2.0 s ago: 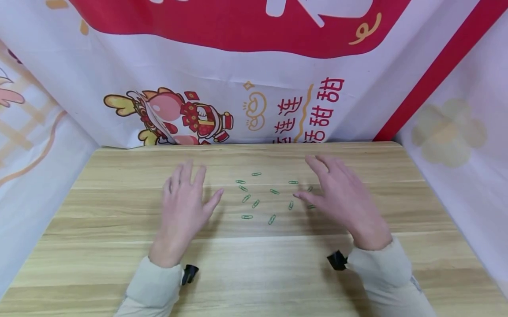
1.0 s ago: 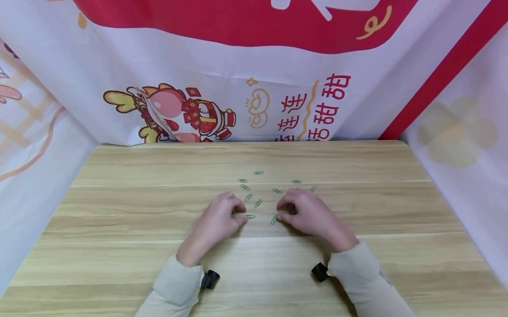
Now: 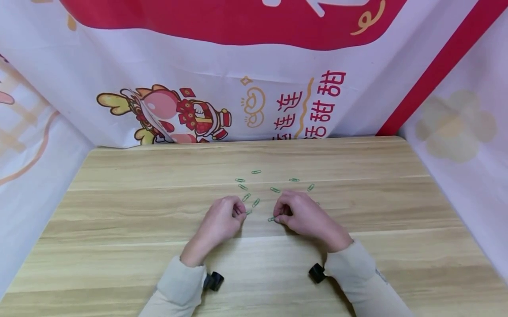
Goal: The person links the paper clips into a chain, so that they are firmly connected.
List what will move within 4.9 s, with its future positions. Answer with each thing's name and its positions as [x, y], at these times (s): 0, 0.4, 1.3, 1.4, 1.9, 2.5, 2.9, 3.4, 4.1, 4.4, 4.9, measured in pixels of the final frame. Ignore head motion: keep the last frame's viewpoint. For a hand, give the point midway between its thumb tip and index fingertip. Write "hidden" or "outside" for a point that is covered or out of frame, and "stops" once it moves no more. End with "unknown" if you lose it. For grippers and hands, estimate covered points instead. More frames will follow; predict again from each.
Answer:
green paper clip: [248, 212] [255, 201] [263, 173] [263, 172] [266, 174] [266, 173] [265, 173] [264, 172] [261, 174] [262, 177] [261, 173]
green paper clip: [272, 219] [273, 209] [273, 174] [272, 173] [272, 174] [272, 176] [270, 179] [269, 181] [271, 177] stops
left hand: [242, 216] [249, 202] [256, 175] [256, 175] [260, 176] [260, 176] [259, 175] [260, 175] [256, 172] [259, 176] [254, 172]
right hand: [271, 217] [272, 209] [275, 174] [275, 173] [273, 175] [275, 178] [272, 181] [272, 181] [275, 174] stops

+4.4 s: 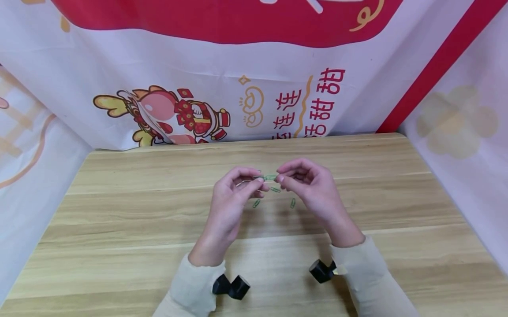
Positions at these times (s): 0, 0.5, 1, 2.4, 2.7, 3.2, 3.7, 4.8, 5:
green paper clip: [293, 203] [293, 203] [293, 203] [293, 203] [294, 203] [295, 204] [294, 205] [277, 177] [276, 180]
green paper clip chain: hidden hidden hidden [247, 179] [251, 180] [255, 178] [261, 179] [272, 185] [272, 185]
left hand: [258, 176] [253, 172] [254, 171] [243, 167] [248, 170] [250, 172] [255, 176] [265, 182] [267, 182]
right hand: [275, 174] [274, 175] [269, 179] [285, 195] [288, 200] [289, 202] [291, 203] [278, 179] [277, 180]

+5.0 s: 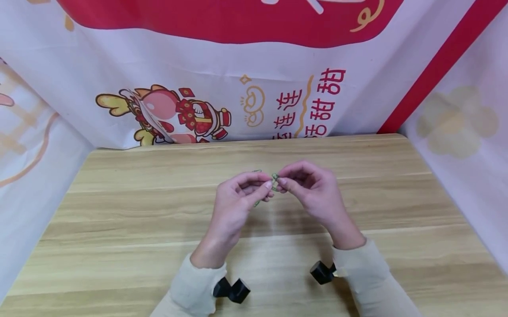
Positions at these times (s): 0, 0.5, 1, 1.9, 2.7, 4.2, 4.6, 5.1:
green paper clip: [276, 178] [276, 177] [277, 180] [272, 181] [262, 171] [265, 172] [267, 174] [271, 177]
green paper clip: hidden hidden hidden hidden [315, 205] [290, 172] [288, 172] [287, 177]
green paper clip chain: [272, 183] [272, 181] [271, 182] [271, 183] [258, 182] [261, 185] [262, 186] [265, 187]
left hand: [267, 181] [266, 180] [262, 183] [265, 183] [256, 173] [259, 174] [261, 176] [265, 180]
right hand: [277, 178] [277, 178] [277, 179] [288, 181] [311, 205] [290, 173] [289, 173] [285, 175]

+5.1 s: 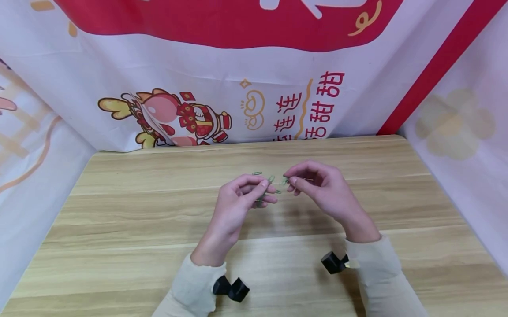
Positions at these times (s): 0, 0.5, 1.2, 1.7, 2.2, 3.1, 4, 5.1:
green paper clip: [287, 180] [284, 180] [282, 187] [279, 185] [272, 180] [278, 177] [273, 183] [275, 184]
green paper clip chain: [265, 189] [272, 190] [276, 189] [275, 189] [270, 184] [271, 180] [269, 189] [269, 196]
right hand: [285, 177] [282, 176] [281, 181] [275, 182] [270, 184] [282, 176] [277, 186] [300, 177]

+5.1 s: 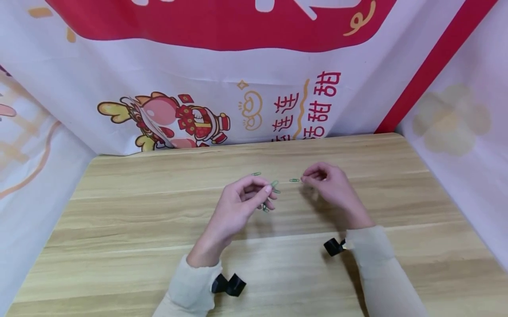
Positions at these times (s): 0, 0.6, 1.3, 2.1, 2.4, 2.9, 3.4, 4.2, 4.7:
green paper clip: hidden [311, 188] [286, 179] [280, 178] [279, 179] [279, 180] [279, 179] [279, 179] [277, 184]
right hand: [299, 176] [307, 189] [286, 180] [279, 178] [277, 180] [277, 178] [279, 178] [280, 176] [278, 180]

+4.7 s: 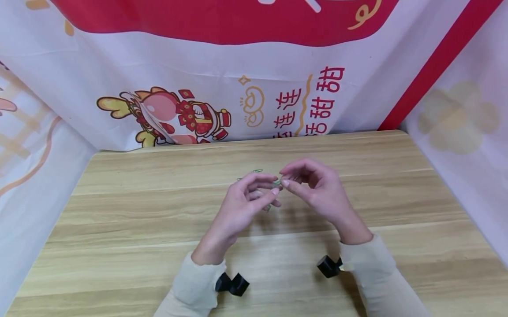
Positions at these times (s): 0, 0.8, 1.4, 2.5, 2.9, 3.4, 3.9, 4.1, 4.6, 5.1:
green paper clip: [279, 181] [264, 173] [263, 174] [268, 177] [272, 179] [271, 182] [270, 183] [270, 182] [273, 184] hidden
green paper clip: [277, 188] [277, 188] [280, 189] [282, 172] [280, 175] [275, 178] [275, 181] [278, 180] [279, 179] [276, 184]
green paper clip chain: [270, 195] [259, 192] [258, 190] [263, 193] [264, 196] stops
left hand: [274, 185] [258, 178] [258, 177] [263, 180] [267, 184] [267, 185] [264, 184] [264, 184] [268, 187] [270, 188]
right hand: [280, 178] [274, 185] [277, 189] [279, 169] [279, 171] [274, 177] [271, 182] [274, 180] [278, 178] [274, 180]

